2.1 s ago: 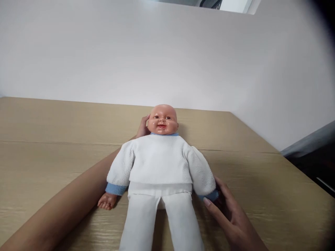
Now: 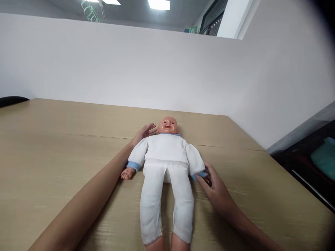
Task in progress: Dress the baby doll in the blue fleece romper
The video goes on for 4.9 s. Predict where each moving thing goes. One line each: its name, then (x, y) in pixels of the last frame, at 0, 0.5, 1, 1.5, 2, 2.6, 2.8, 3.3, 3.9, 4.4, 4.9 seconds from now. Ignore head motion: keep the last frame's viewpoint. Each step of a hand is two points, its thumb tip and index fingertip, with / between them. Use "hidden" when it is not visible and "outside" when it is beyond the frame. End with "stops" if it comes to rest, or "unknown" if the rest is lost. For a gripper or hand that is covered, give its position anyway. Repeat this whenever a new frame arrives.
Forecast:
blue fleece romper: hidden outside outside outside outside outside hidden hidden hidden (171, 194) (180, 189)
right hand: (196, 173)/(197, 163) (212, 213)/(214, 183) outside outside outside outside outside unknown

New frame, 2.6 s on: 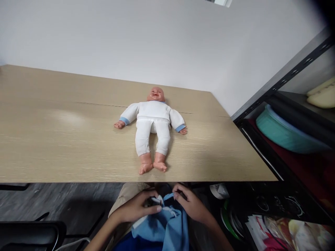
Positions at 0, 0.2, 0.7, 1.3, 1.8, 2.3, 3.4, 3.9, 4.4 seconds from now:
blue fleece romper: (165, 224) (164, 229) (179, 199) (148, 116) (151, 118) (159, 123) (156, 118) (157, 114) (157, 145)
left hand: (162, 209)/(162, 203) (161, 224)/(159, 217) (151, 193)/(155, 170) (159, 88)/(159, 90) (151, 108)/(158, 102) (153, 113)/(148, 115) (139, 120)/(141, 117) (153, 121)/(159, 116) (155, 149)/(151, 143)
right hand: (174, 192)/(175, 197) (179, 202)/(177, 203) (187, 189)/(176, 169) (166, 130)/(161, 119) (157, 124)/(153, 118) (161, 133)/(157, 128) (160, 124)/(152, 124) (156, 117)/(151, 109) unknown

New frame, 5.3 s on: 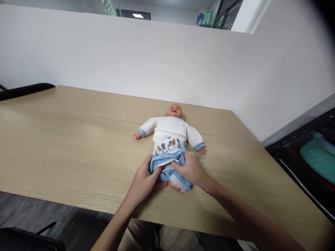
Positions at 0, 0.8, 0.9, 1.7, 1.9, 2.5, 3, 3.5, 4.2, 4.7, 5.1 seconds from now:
blue fleece romper: (170, 162) (163, 180) (164, 180) (167, 162) (167, 162) (175, 170) (174, 172) (174, 169) (179, 174) (178, 166) (179, 163)
left hand: (163, 164)/(162, 160) (153, 184)/(157, 181) (155, 183)/(158, 179) (149, 162)/(149, 161) (151, 162)/(153, 157) (173, 148)/(173, 147) (188, 156)/(188, 155) (185, 158)/(187, 158) (182, 169)/(180, 170) (167, 179)/(175, 179) (178, 171)/(179, 172)
right hand: (172, 162)/(176, 164) (163, 182)/(161, 171) (166, 181)/(163, 169) (167, 173)/(166, 163) (173, 169)/(171, 155) (185, 162)/(180, 153) (189, 175)/(186, 173) (190, 175)/(183, 174) (194, 185)/(178, 169) (191, 160)/(188, 167) (195, 178)/(181, 176)

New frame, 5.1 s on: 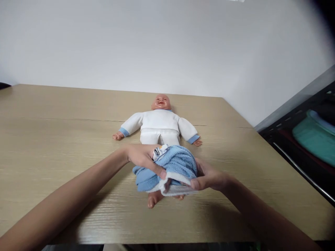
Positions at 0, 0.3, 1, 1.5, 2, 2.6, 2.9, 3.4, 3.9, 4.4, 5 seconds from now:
blue fleece romper: (170, 169) (170, 162) (179, 189) (179, 194) (178, 192) (179, 193) (184, 189) (184, 184) (180, 178) (178, 173) (165, 166)
left hand: (168, 180)/(171, 179) (165, 179)/(169, 167) (168, 185)/(175, 172) (171, 186)/(178, 169) (168, 187)/(170, 166) (165, 196)/(181, 165) (172, 189)/(179, 167) (173, 185)/(181, 167) (169, 181)/(180, 163) (173, 180)/(178, 168) (155, 168)/(160, 160)
right hand: (190, 188)/(173, 183) (180, 163)/(177, 160) (186, 200)/(188, 189) (185, 199)/(181, 191) (184, 200)/(181, 186) (190, 201)/(183, 184) (195, 198)/(190, 182) (197, 189)/(194, 183) (187, 187)/(193, 170) (192, 183)/(190, 168) (184, 149)/(181, 149)

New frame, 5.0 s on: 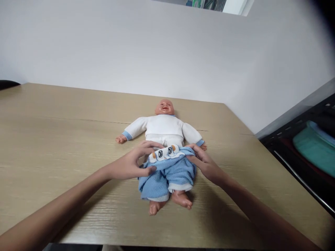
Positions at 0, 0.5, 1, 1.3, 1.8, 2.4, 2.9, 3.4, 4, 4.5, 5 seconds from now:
blue fleece romper: (167, 169) (167, 167) (173, 171) (168, 168) (166, 164) (164, 156) (162, 156) (165, 156) stops
left hand: (158, 171)/(163, 163) (154, 151)/(154, 152) (154, 163)/(158, 159) (154, 151)/(154, 153) (149, 138)/(146, 142) (151, 133)/(155, 133) (144, 145)/(148, 140) (146, 137)/(149, 135) (151, 131)/(150, 135) (146, 131)/(148, 131) (148, 131)/(149, 134)
right hand: (186, 154)/(183, 154) (185, 150)/(182, 145) unknown

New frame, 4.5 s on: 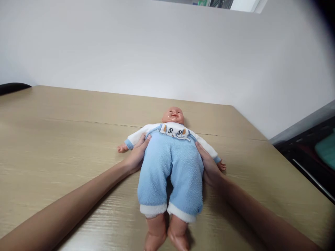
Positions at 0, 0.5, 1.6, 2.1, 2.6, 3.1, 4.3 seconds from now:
left hand: (152, 135)/(153, 135) (155, 135)/(155, 138) (158, 141)/(157, 135) (152, 136)/(156, 137) (148, 134)/(146, 141) (148, 131)/(149, 137) (150, 140)/(150, 142)
right hand: (195, 142)/(189, 139) (194, 140)/(190, 138) (193, 148)/(190, 151) (196, 145)/(193, 148) (199, 148)/(201, 151) unknown

